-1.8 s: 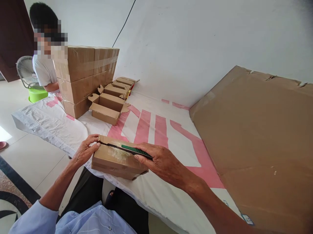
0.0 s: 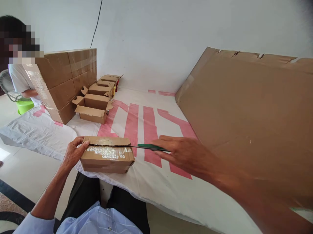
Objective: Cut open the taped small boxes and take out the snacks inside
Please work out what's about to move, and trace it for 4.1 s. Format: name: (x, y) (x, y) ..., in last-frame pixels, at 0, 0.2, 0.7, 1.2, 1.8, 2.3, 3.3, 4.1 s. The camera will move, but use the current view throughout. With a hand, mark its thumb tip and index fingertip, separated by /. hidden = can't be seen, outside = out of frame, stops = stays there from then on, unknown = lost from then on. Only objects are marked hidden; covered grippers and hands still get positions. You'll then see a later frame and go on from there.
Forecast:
green utility knife: (149, 147) (179, 144) (183, 161) (183, 170) stops
left hand: (89, 141)/(88, 145) (89, 141)/(89, 145) (89, 140)/(88, 143) (89, 143)/(88, 146) (92, 138)/(93, 135) (93, 136)/(89, 143) (79, 149)/(81, 141) (88, 148)/(91, 143)
right hand: (155, 147)/(154, 151) (181, 150)/(175, 149) (182, 167)/(184, 162) (130, 153)/(129, 147) (124, 173)/(124, 168) (120, 162)/(117, 157) (121, 160)/(118, 155) (121, 144)/(121, 139)

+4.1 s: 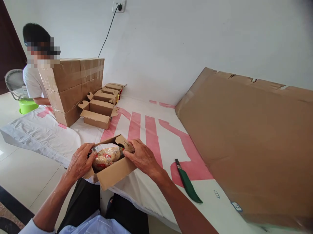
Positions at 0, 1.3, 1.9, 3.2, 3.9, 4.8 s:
red rice cracker bag: (107, 157) (107, 157) (103, 159) (107, 149) (105, 139) (108, 117)
left hand: (95, 152)/(97, 147) (96, 172)/(97, 163) (85, 156)/(87, 157) (89, 141)/(87, 145) (96, 139)/(93, 135) (96, 131)/(97, 129)
right hand: (127, 151)/(127, 146) (117, 148)/(114, 145) (119, 155)/(117, 154) (114, 144)/(118, 147) (120, 131)/(118, 125) (120, 123)/(115, 122)

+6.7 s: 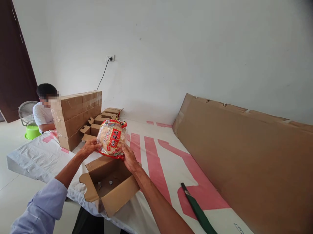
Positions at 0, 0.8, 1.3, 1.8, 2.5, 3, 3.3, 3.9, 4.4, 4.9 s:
small cardboard box: (111, 184) (111, 184) (115, 179) (110, 186) (114, 188) (114, 188) (114, 188) (114, 188) (115, 192) (119, 192)
red rice cracker bag: (112, 138) (116, 138) (111, 143) (106, 148) (99, 147) (102, 144) (101, 143) (100, 144) (100, 145) (98, 147)
left hand: (104, 145)/(103, 143) (105, 149)/(104, 145) (96, 204)/(101, 205) (89, 188)/(92, 185) (99, 155)/(96, 159) (103, 148)/(97, 152) (102, 145)/(97, 151) (101, 147)/(98, 152) (101, 146)/(97, 151) (99, 153)/(95, 156)

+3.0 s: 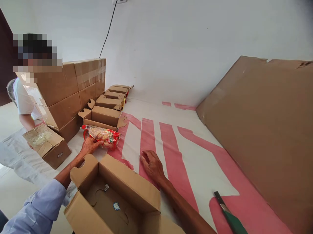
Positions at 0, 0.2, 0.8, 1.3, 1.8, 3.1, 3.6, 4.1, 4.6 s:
small cardboard box: (117, 200) (117, 200) (117, 200) (119, 209) (125, 209) (119, 189) (119, 183) (92, 153) (91, 147)
red rice cracker bag: (101, 136) (100, 134) (100, 136) (99, 138) (96, 141) (97, 138) stops
left hand: (103, 141)/(95, 148) (103, 138)/(95, 145) (101, 139)/(96, 147) (101, 139)/(95, 145) (98, 150)/(92, 155) (92, 146)/(94, 146) (74, 154)/(81, 150) (50, 165)/(60, 159) (92, 164)/(88, 162)
right hand: (141, 156)/(140, 153) (140, 156)/(138, 155) (139, 157)/(138, 157) (137, 185)/(129, 166) (140, 195)/(132, 169) (133, 177)/(127, 158) (131, 172)/(126, 155) (105, 146)/(101, 132) (110, 136)/(112, 127)

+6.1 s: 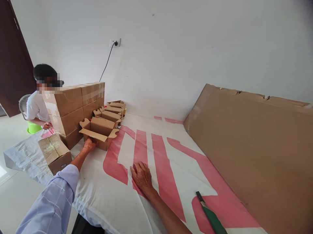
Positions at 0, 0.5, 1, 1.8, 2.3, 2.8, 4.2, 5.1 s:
green utility knife: (210, 215) (210, 215) (210, 215) (210, 215) (210, 215) (210, 215) (210, 215) (207, 209)
small cardboard box with thick clear tape: (55, 153) (55, 153) (59, 159) (107, 209) (112, 206) (116, 200) (115, 203) (119, 198)
left hand: (98, 141)/(95, 139) (82, 149)/(84, 145) (58, 142)/(52, 140) (86, 176)/(91, 171) (87, 181)/(90, 176) (92, 178)/(89, 175) (91, 180)/(91, 179) (92, 180)/(89, 173)
right hand: (132, 166)/(132, 168) (132, 168)/(133, 171) (132, 167)/(132, 169) (131, 185)/(128, 171) (132, 176)/(125, 169) (132, 171)/(125, 165) (134, 172)/(127, 167) (199, 206)/(203, 207)

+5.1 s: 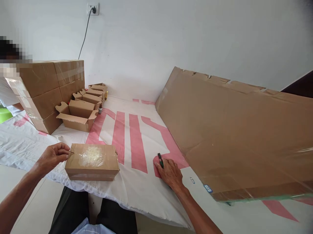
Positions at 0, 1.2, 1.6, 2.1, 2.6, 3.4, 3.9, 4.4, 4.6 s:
green utility knife: (162, 163) (117, 156) (110, 152) (107, 151) (95, 150) (83, 154) (77, 156) (82, 155) (86, 154)
left hand: (72, 157)/(69, 152) (71, 161)/(72, 162) (70, 161)/(75, 160) (69, 167)/(75, 160) (69, 168)/(76, 158) (68, 169)/(76, 157) (69, 168)/(77, 156) (71, 167)/(78, 155) (71, 166)/(78, 155)
right hand: (157, 162)/(160, 162) (117, 157)/(114, 157) (110, 152)/(109, 151) (107, 149)/(111, 155) (101, 152)/(101, 153) (91, 154)/(90, 158) (91, 154)/(90, 157) (92, 152)/(94, 157) (95, 152)/(98, 160)

